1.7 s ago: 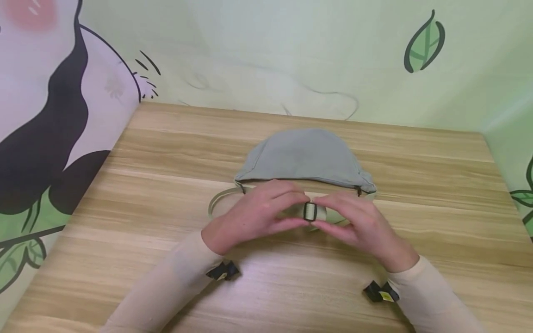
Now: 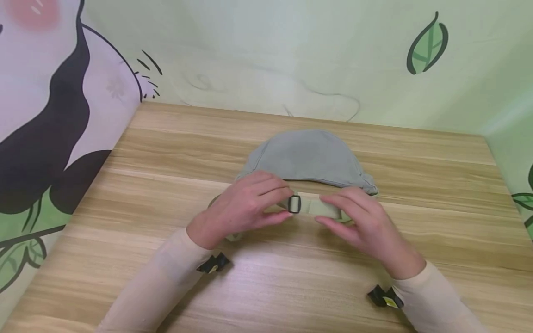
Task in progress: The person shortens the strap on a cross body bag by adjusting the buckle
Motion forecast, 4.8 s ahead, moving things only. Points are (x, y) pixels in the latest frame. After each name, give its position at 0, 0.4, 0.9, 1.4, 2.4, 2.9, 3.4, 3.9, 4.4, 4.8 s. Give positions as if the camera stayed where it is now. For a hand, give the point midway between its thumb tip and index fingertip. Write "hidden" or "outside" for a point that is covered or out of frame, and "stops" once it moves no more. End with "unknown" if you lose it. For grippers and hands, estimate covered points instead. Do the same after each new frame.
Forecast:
left hand: (287, 202) (290, 207) (291, 208) (292, 211) (294, 214) (291, 213) stops
right hand: (314, 207) (312, 208) (310, 210) (307, 211) (299, 214) (304, 217) (302, 217) (298, 217) (300, 219) (306, 220)

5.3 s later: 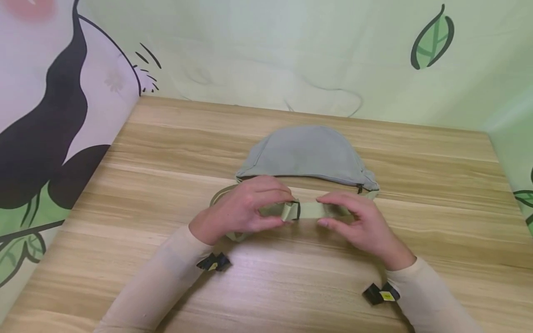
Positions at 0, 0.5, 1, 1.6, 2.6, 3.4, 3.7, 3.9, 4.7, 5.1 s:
gray crossbody bag with green strap: (307, 158) (307, 157) (304, 159) (305, 157) (302, 158) (303, 159) (300, 159) stops
right hand: (313, 211) (309, 211) (307, 212) (306, 212) (295, 214) (308, 213) (307, 216) (305, 216) (296, 213) (295, 213)

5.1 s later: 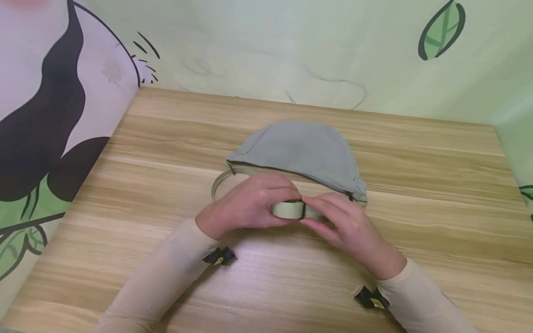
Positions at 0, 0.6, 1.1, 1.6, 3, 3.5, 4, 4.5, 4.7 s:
left hand: (294, 207) (291, 205) (291, 208) (280, 204) (275, 198) (302, 206) (293, 205) (284, 203) (282, 202)
right hand: (296, 209) (303, 210) (305, 212) (310, 212) (322, 209) (315, 209) (318, 210) stops

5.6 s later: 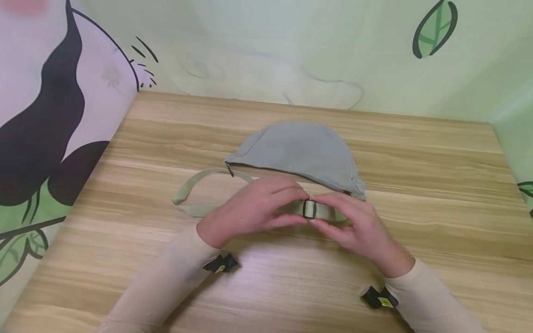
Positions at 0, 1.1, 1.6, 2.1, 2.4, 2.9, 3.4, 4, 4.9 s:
left hand: (301, 208) (289, 203) (292, 208) stops

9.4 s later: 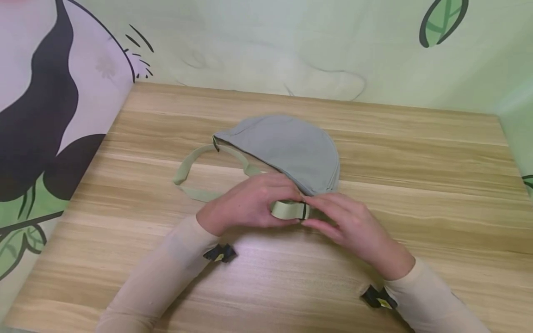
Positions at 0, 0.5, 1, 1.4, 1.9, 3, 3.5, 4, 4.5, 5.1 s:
gray crossbody bag with green strap: (283, 149) (283, 150) (282, 148) (283, 148) (283, 149) (282, 151) (283, 149) (283, 150) (287, 151) (295, 152)
left hand: (294, 209) (295, 208) (293, 206) (284, 205) (264, 200) (293, 202) (304, 204) (292, 203) (272, 196) (259, 195)
right hand: (299, 209) (301, 209) (304, 208) (306, 209) (313, 209) (312, 208) (307, 206) (316, 206) (338, 201) (361, 197)

